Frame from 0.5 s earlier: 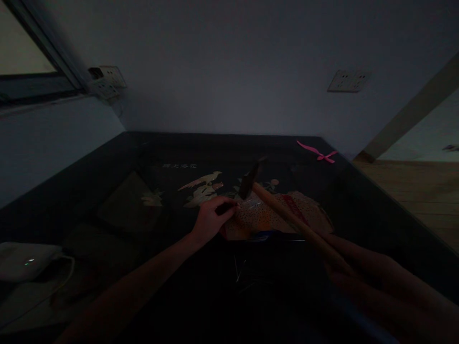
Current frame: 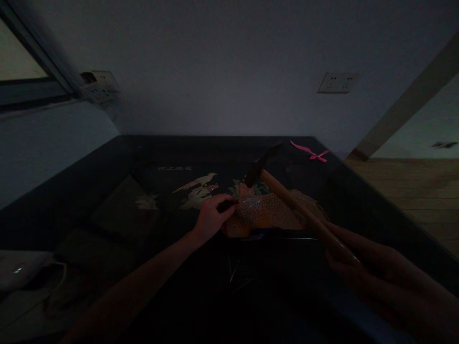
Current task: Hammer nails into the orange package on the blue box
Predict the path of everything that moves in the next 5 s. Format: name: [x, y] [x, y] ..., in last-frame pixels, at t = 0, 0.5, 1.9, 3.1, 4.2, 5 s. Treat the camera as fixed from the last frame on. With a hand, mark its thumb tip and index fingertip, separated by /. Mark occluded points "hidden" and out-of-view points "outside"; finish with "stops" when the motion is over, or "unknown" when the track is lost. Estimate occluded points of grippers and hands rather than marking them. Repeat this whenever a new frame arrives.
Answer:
wooden-handled hammer: [288, 199] [279, 208] [278, 207] [274, 216] [274, 217] [276, 213]
right hand: [334, 262]/[317, 227] [322, 269]/[306, 233] [318, 268]/[303, 233] [311, 269]/[296, 236] [316, 270]/[297, 239] [319, 270]/[304, 236]

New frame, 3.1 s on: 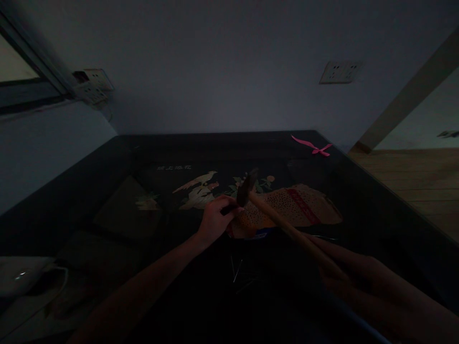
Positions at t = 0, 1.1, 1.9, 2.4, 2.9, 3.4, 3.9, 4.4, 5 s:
wooden-handled hammer: [278, 219] [278, 219] [281, 214] [281, 214] [279, 219] [281, 216] [296, 206] [300, 207] [296, 206]
left hand: [241, 208]/[239, 209] [241, 208]/[239, 208] [241, 208]/[240, 208] [241, 208]/[239, 208] [241, 208]/[240, 208] [241, 208]/[241, 208] [243, 208]/[244, 208] [224, 234]/[234, 234] [226, 252]/[224, 256]
right hand: [319, 271]/[300, 235] [324, 272]/[302, 239] [327, 272]/[309, 235] [325, 275]/[306, 236] [329, 280]/[307, 241] [321, 272]/[304, 237] [313, 259]/[304, 230] [317, 260]/[305, 229] [313, 262]/[302, 231]

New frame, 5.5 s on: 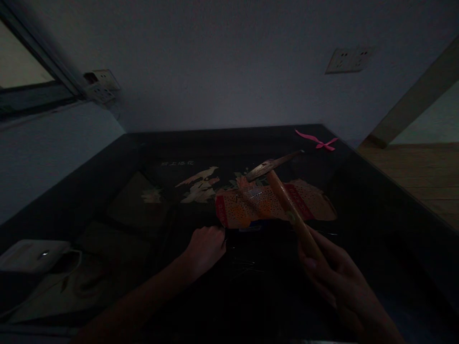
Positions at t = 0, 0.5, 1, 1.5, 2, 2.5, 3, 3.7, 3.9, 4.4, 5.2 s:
wooden-handled hammer: [288, 202] [289, 202] [289, 200] [292, 197] [291, 199] [294, 202] [282, 204] [279, 206] [277, 211] [288, 213] [286, 221]
small metal nail: [226, 248] [234, 248] [243, 224] [244, 192] [242, 196] stops
left hand: [221, 241]/[220, 243] [228, 242]/[230, 242] [238, 224]/[241, 225] [242, 195]/[242, 194] [240, 198]/[240, 197] stops
right hand: [301, 254]/[295, 225] [302, 254]/[295, 225] [302, 251]/[296, 225] [303, 245]/[298, 220] [301, 248]/[298, 223] [314, 256]/[309, 226] [322, 273]/[309, 229] [311, 261]/[301, 227] [312, 266]/[298, 229] [319, 266]/[308, 233] [316, 272]/[304, 240]

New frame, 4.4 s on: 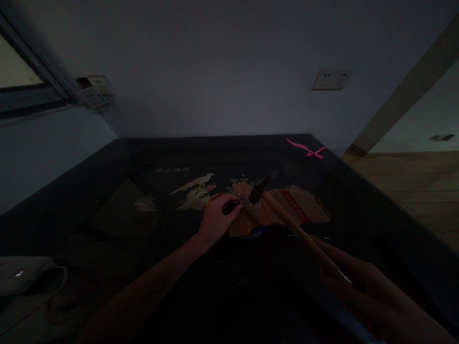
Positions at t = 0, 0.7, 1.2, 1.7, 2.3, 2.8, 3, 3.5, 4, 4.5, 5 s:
wooden-handled hammer: [287, 218] [286, 226] [277, 213] [279, 210] [278, 211] [277, 214] [277, 215] [277, 214] [276, 219] [281, 212] [277, 218]
right hand: [319, 269]/[306, 238] [317, 274]/[302, 244] [313, 264]/[297, 231] [315, 265]/[299, 230] [315, 267]/[299, 232] [313, 268]/[295, 233] [313, 269]/[297, 234] [315, 271]/[294, 234] [314, 271]/[294, 236] [316, 269]/[298, 232] [315, 268]/[299, 235]

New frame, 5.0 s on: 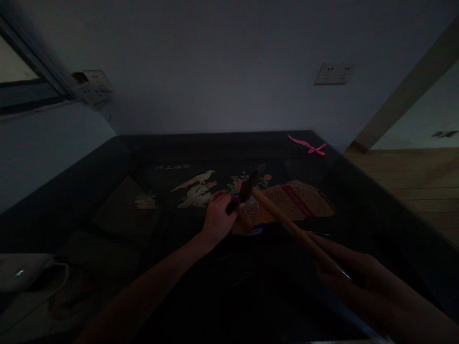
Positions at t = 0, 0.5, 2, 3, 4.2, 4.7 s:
wooden-handled hammer: [279, 215] [280, 211] [297, 206] [311, 210] [302, 215] [300, 215]
small metal nail: hidden hidden [230, 255] [230, 255] [232, 263] [244, 197]
left hand: [240, 205]/[239, 205] [240, 205]/[239, 205] [242, 204]/[244, 202] [220, 259]/[221, 257] [225, 259]/[227, 259] [244, 202]/[243, 191]
right hand: [319, 265]/[301, 232] [317, 265]/[299, 231] [313, 254]/[305, 230] [322, 266]/[317, 240] [315, 266]/[309, 241] [314, 266]/[308, 242]

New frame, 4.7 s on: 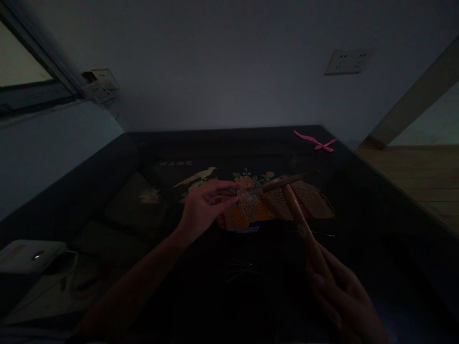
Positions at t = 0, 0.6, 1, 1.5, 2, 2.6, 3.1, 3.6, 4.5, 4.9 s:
wooden-handled hammer: [298, 215] [292, 217] [291, 215] [280, 213] [282, 210] [277, 214] [283, 209] [277, 217] [283, 211] [282, 213]
left hand: [237, 199]/[238, 189] [242, 198]/[243, 197] stops
right hand: [309, 268]/[306, 242] [304, 269]/[301, 243] [305, 267]/[299, 239] [312, 268]/[298, 230] [310, 270]/[298, 229] [310, 269]/[297, 231] [311, 269]/[298, 229] [309, 270]/[296, 233] stops

